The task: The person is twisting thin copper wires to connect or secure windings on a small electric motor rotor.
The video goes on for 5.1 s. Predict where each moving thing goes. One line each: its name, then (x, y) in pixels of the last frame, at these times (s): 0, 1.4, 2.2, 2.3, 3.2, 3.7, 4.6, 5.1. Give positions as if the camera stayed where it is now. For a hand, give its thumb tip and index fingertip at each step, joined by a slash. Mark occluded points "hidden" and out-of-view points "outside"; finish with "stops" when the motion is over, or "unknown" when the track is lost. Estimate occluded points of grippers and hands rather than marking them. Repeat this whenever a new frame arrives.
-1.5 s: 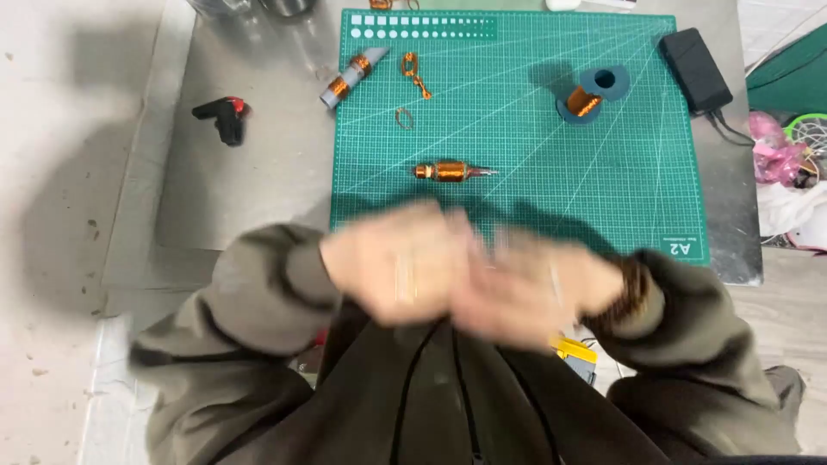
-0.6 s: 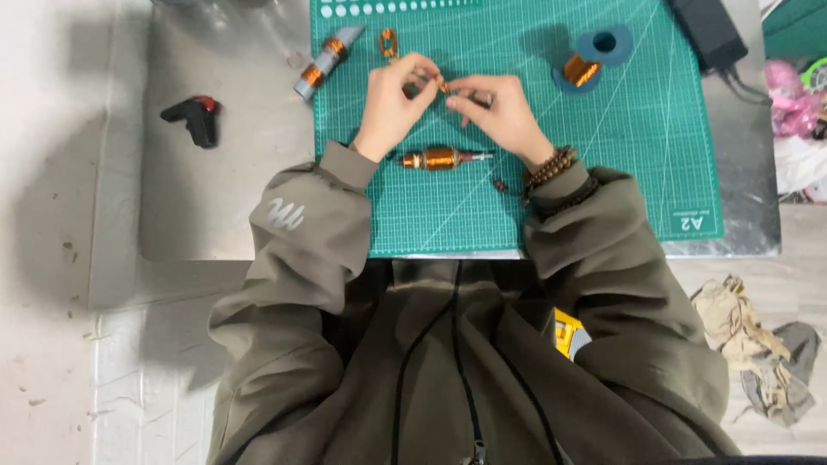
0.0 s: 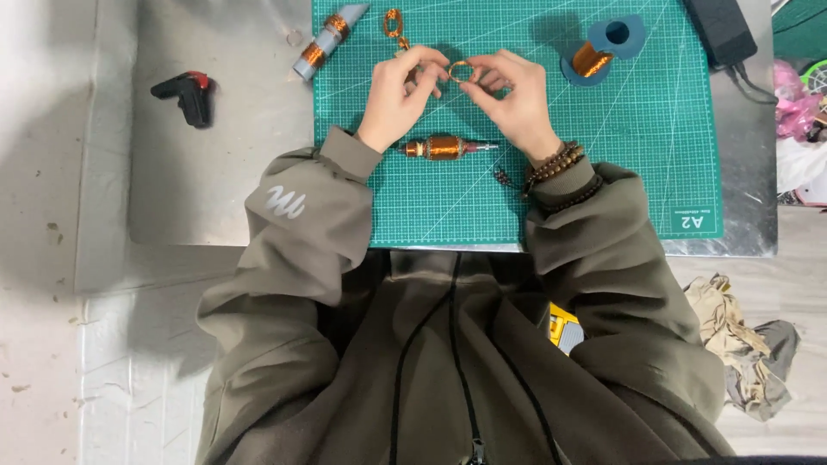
left hand: (436, 66)/(447, 65) (462, 87)/(462, 81) (457, 85)/(463, 80) (460, 89)/(462, 81) (454, 84)/(462, 78) (452, 83)/(458, 78) (447, 78)/(453, 84) (450, 78)/(458, 89)
right hand: (460, 82)/(464, 64) (463, 83)/(461, 95) (467, 80)/(466, 97) (467, 81)/(465, 98) (462, 82)/(463, 84) (466, 82)/(464, 86) (472, 79)/(473, 85) (468, 80)/(461, 77)

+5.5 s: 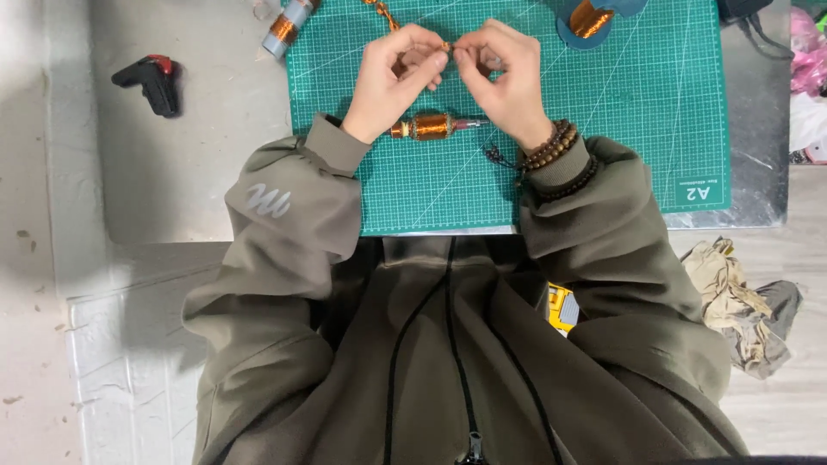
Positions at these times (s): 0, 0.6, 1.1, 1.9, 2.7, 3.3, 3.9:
thin copper wire loop: (447, 46) (448, 55) (445, 45) (445, 64) (452, 56) (451, 71) (450, 63)
left hand: (445, 59)/(446, 53) (439, 53)/(447, 56) (433, 52)/(447, 48) (437, 61)/(439, 54) (436, 63)/(451, 62) (438, 69)/(443, 74) (439, 67)/(449, 62)
right hand: (456, 48)/(453, 55) (454, 57)/(459, 70) (454, 52)/(451, 51) (451, 53)/(455, 65) (459, 45)/(457, 60) (459, 57)/(459, 73) (456, 52)/(457, 72)

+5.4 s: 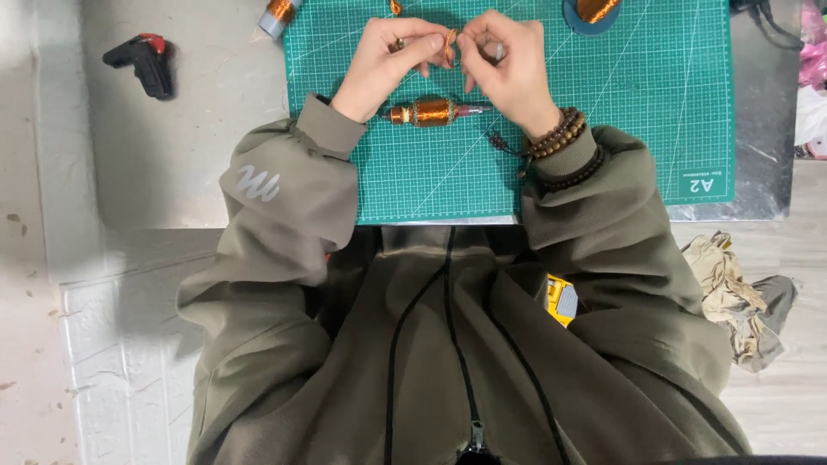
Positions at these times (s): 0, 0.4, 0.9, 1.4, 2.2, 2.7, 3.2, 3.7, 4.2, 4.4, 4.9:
left hand: (441, 41)/(457, 42) (443, 49)/(454, 31) (441, 47)/(447, 38) (451, 48)/(451, 37) (442, 33)/(442, 38) (437, 30)/(446, 39) (445, 40)/(441, 21) (441, 42)/(450, 48) (451, 47)/(438, 51) (447, 39)/(437, 37) (440, 36)/(430, 42)

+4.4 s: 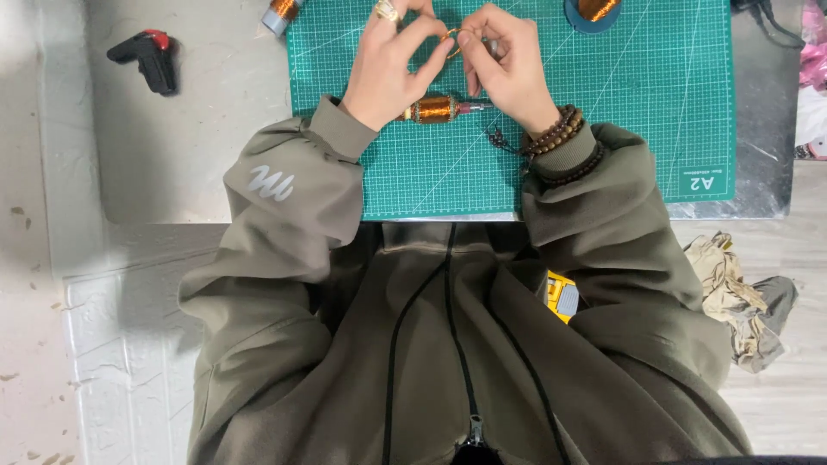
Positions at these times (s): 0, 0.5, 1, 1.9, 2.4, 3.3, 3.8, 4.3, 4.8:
thin copper wire loop: (454, 43) (452, 52) (454, 44) (458, 27) (454, 24) (453, 28) (453, 34) (451, 29) (450, 22)
left hand: (450, 35)/(439, 34) (442, 33)/(433, 38) (440, 32)/(435, 39) (422, 11)/(429, 13) (443, 28)/(444, 28) (447, 38)/(433, 36) (441, 30)/(443, 35) (439, 24)/(451, 35) (435, 23)/(449, 34)
right hand: (458, 30)/(460, 51) (451, 35)/(457, 56) (454, 34)/(457, 53) (468, 20)/(466, 31) (463, 28)/(456, 31) (464, 28)/(459, 37) (461, 27)/(455, 40) (468, 21)/(459, 30) (467, 21)/(459, 15)

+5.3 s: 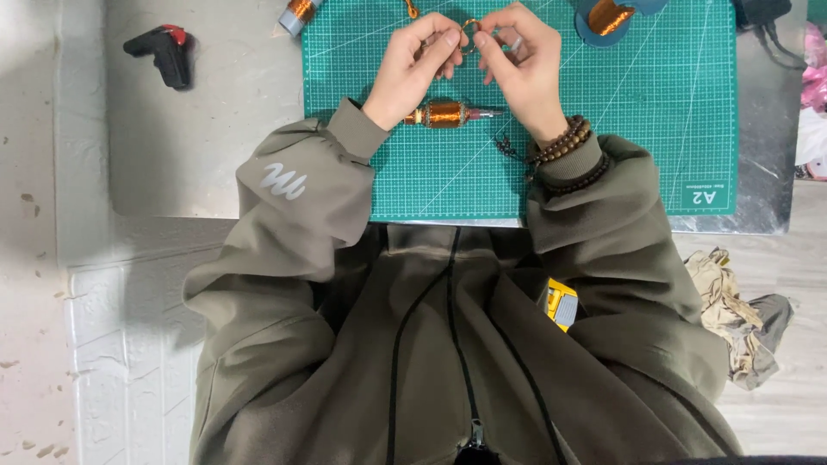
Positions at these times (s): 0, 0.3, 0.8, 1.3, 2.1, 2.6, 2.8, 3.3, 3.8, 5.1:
thin copper wire loop: (470, 34) (468, 35) (464, 38) (464, 39) (457, 47) (456, 56) (458, 65) (457, 67) (461, 59) (468, 45)
twisted copper wire bundle: (411, 8) (411, 8) (411, 8) (411, 8) (411, 8) (411, 8) (411, 8) (401, 16) (441, 32) (374, 19)
left hand: (455, 38)/(467, 48) (463, 44)/(464, 60) (462, 45)/(466, 63) (454, 37)/(463, 53) (449, 41)/(443, 48) (446, 42)/(429, 65) (395, 7)/outside (400, 11)/(395, 7) (452, 44)/(454, 37) (455, 48)/(442, 61)
right hand: (478, 34)/(478, 32) (471, 38)/(471, 45) (465, 32)/(473, 31) (468, 44)/(468, 31) (465, 44)/(461, 41) (466, 48)/(465, 51) (465, 54)/(464, 53) (467, 53)/(462, 52) (480, 27)/(471, 69) (473, 31)/(481, 63)

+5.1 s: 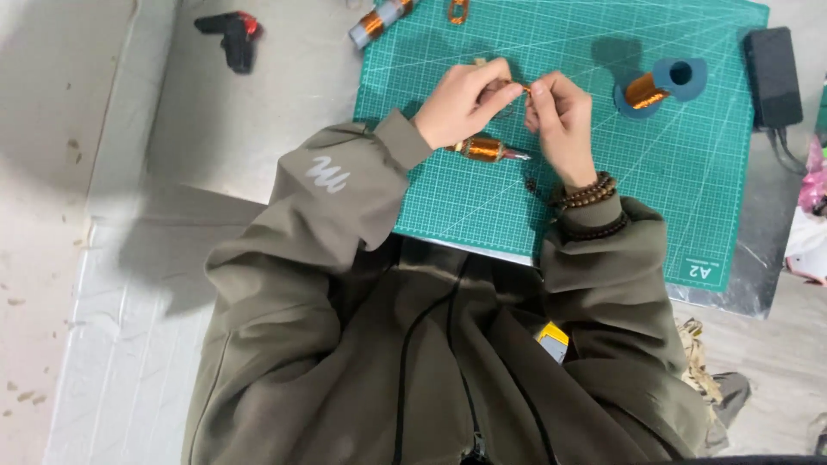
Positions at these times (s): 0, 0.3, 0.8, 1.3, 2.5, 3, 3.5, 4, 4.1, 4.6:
thin copper wire loop: (526, 93) hidden hidden hidden (512, 106) stops
right hand: (535, 82)/(534, 111) (531, 83)/(529, 110) (527, 86)/(522, 106) (522, 92)/(519, 109) (523, 94)/(520, 110) (523, 93)/(519, 109) (519, 98)/(517, 119) (527, 94)/(522, 117) stops

